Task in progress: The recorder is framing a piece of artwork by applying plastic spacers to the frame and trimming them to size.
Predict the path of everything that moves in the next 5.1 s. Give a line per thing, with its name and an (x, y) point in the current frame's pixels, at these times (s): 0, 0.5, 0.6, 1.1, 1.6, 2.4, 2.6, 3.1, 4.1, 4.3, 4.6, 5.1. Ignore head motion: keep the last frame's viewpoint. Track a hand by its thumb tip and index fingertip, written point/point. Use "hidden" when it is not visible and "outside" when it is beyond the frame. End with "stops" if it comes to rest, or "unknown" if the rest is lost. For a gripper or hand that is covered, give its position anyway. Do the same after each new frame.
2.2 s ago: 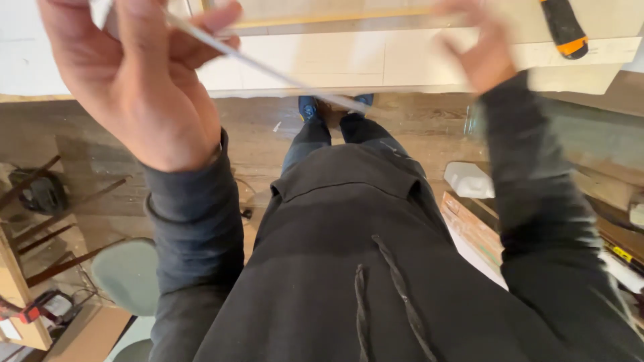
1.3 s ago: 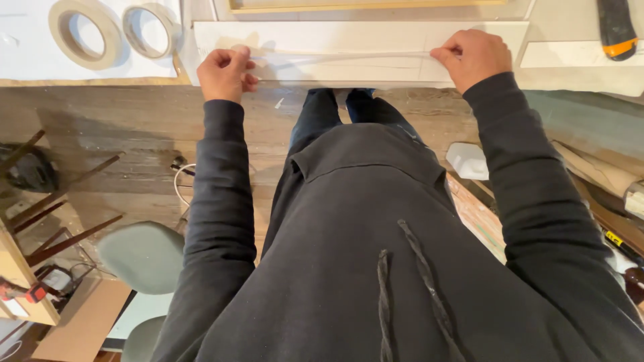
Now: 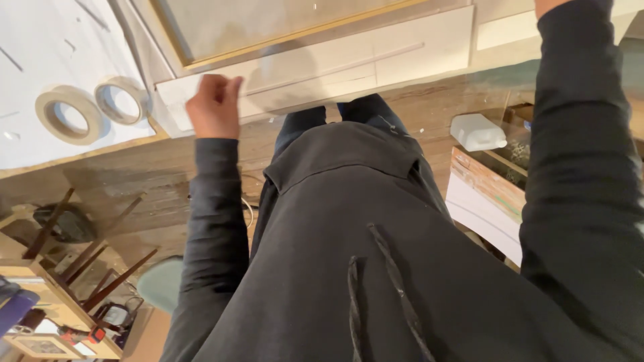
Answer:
clear plastic spacer strip: (312, 77) (345, 61) (347, 67) (374, 55) hidden hidden hidden hidden hidden hidden hidden hidden
yellow and black utility knife: (555, 18) (517, 46) (507, 53) (484, 84) (504, 77) (514, 74) (515, 74) (513, 73) (519, 68) stops
left hand: (241, 80)/(229, 88) (329, 80)/(340, 66) (329, 81)/(342, 68) (380, 62)/(390, 55) (473, 18)/(497, 4) (487, 20)/(483, 11) (486, 16)/(502, 1) (477, 22)/(506, 5) (487, 14)/outside (483, 13)/outside (478, 17)/outside (479, 18)/(520, 1)

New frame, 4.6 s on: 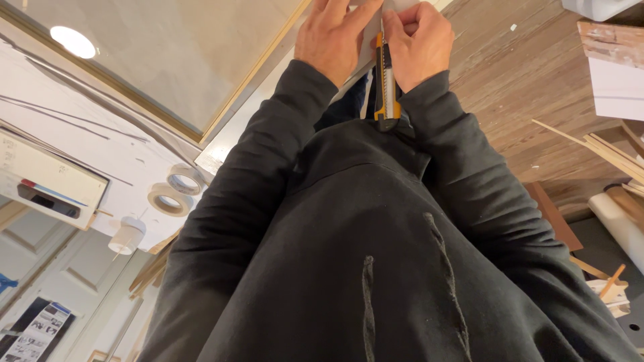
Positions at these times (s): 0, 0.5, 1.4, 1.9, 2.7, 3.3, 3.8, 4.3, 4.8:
clear plastic spacer strip: hidden hidden hidden (353, 60) (353, 60) (331, 87) hidden hidden hidden
yellow and black utility knife: (384, 72) (381, 72) (381, 71) (371, 87) (287, 124) (278, 131) (287, 122) (292, 117) (283, 119)
left hand: (357, 24)/outside (356, 25)/outside (357, 31)/(369, 2) (318, 65)/(307, 42) (251, 176)/(240, 167) (260, 168)/(243, 154) (259, 166)/(242, 152) (263, 165)/(250, 158) (266, 160)/(254, 150)
right hand: (388, 11)/(394, 25) (385, 13)/(395, 25) (383, 16)/(390, 25) (363, 39)/(368, 46) (273, 117)/(282, 116) (261, 128)/(278, 124) (267, 120)/(286, 115) (272, 115)/(292, 109) (270, 111)/(282, 114)

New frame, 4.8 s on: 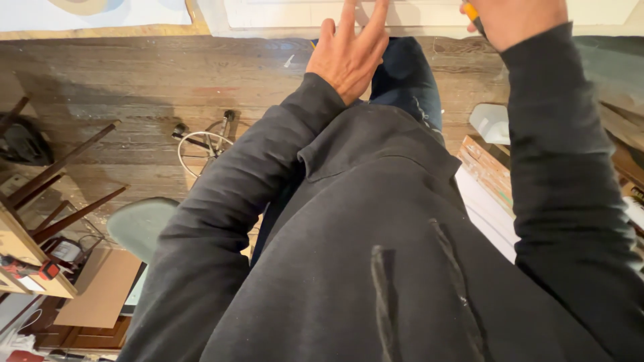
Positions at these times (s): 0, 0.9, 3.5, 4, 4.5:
yellow and black utility knife: (475, 17) (547, 63) (555, 47) (556, 42) (572, 50)
left hand: (376, 53)/(374, 29) (373, 44)/(377, 7) unknown
right hand: outside/(472, 9) (579, 1)/(560, 20) outside/(600, 20) outside/(599, 14) (636, 2)/(617, 16)

